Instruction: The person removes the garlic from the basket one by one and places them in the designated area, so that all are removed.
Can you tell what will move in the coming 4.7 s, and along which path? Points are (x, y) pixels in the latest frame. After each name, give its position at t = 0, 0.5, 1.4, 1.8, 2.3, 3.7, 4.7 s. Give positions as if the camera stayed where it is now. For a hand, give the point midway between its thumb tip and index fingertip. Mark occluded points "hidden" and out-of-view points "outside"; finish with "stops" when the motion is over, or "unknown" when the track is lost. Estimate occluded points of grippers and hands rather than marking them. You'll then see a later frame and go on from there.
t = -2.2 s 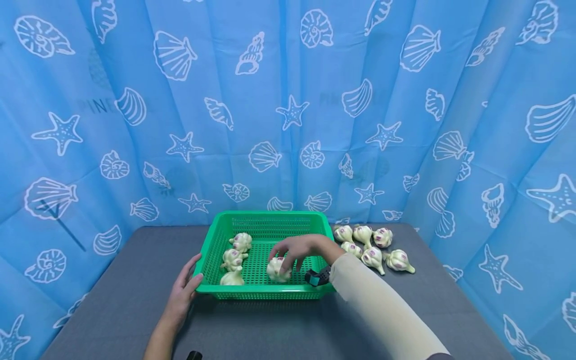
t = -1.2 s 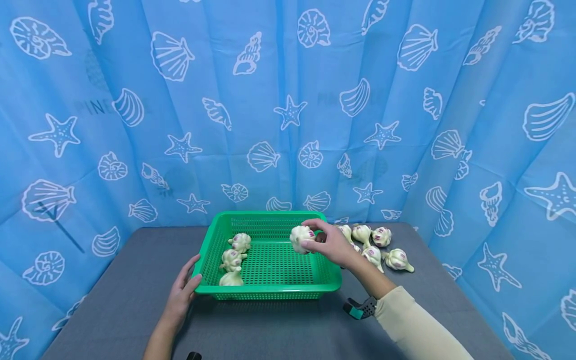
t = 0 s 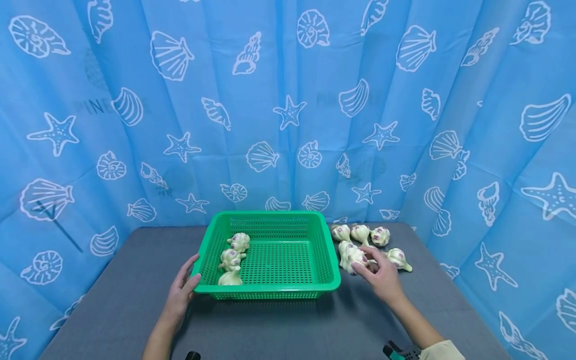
white garlic bulb with purple streaks: (354, 260) (354, 274) (350, 275) stops
right hand: (360, 257) (359, 269) (353, 270) (354, 271) (354, 275) (354, 233) (286, 229)

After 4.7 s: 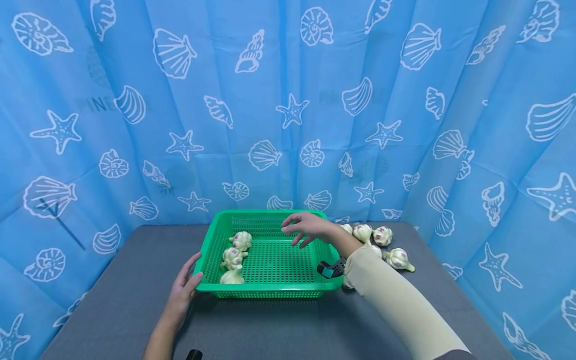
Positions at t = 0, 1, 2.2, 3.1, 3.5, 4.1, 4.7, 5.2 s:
white garlic bulb with purple streaks: (232, 278) (232, 278) (241, 274) (261, 240) (275, 238) (294, 224) (318, 221) (344, 229)
right hand: (288, 229) (248, 260) (250, 265) (275, 233) (287, 229) (310, 220) (336, 218) (362, 229)

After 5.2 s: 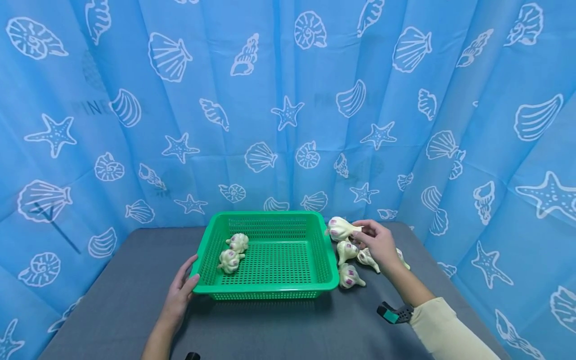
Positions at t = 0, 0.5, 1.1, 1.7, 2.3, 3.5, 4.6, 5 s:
white garlic bulb with purple streaks: (339, 229) (361, 251) (373, 271) (376, 279) stops
right hand: (358, 228) (378, 251) (391, 274) (395, 287) (397, 290) (409, 266) (349, 205) (322, 202)

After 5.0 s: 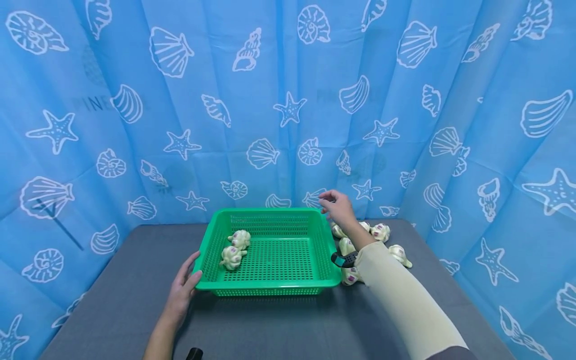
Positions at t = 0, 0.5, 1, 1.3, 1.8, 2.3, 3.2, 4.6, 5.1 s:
white garlic bulb with purple streaks: (231, 258) (231, 258) (231, 258) (231, 258) (231, 258) (231, 266) (244, 276) (279, 253) (291, 246)
right hand: (325, 199) (292, 215) (272, 224) (259, 232) (236, 245) (233, 260) (244, 276) (282, 249) (296, 245)

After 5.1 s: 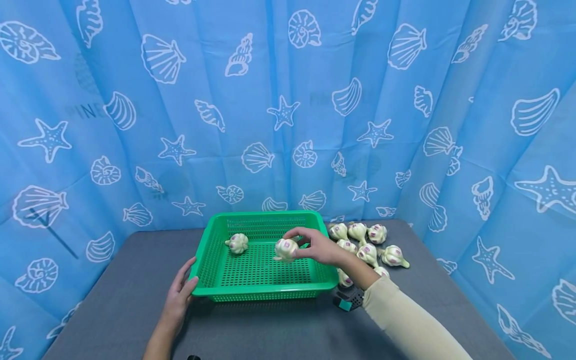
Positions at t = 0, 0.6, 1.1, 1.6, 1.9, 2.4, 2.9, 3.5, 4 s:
white garlic bulb with purple streaks: (286, 249) (318, 245) (358, 252) (388, 260) (403, 269) (407, 279) stops
right hand: (292, 247) (327, 243) (371, 249) (401, 259) (413, 266) (420, 275) stops

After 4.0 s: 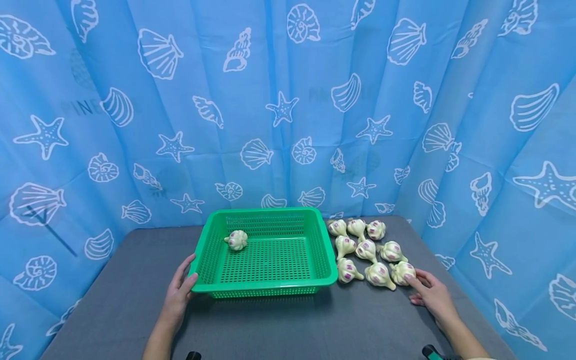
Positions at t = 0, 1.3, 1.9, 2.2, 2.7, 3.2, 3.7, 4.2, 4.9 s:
right hand: (416, 273) (416, 271) (426, 260) (420, 245) (403, 221) (384, 207) (363, 200) (343, 197) (316, 199)

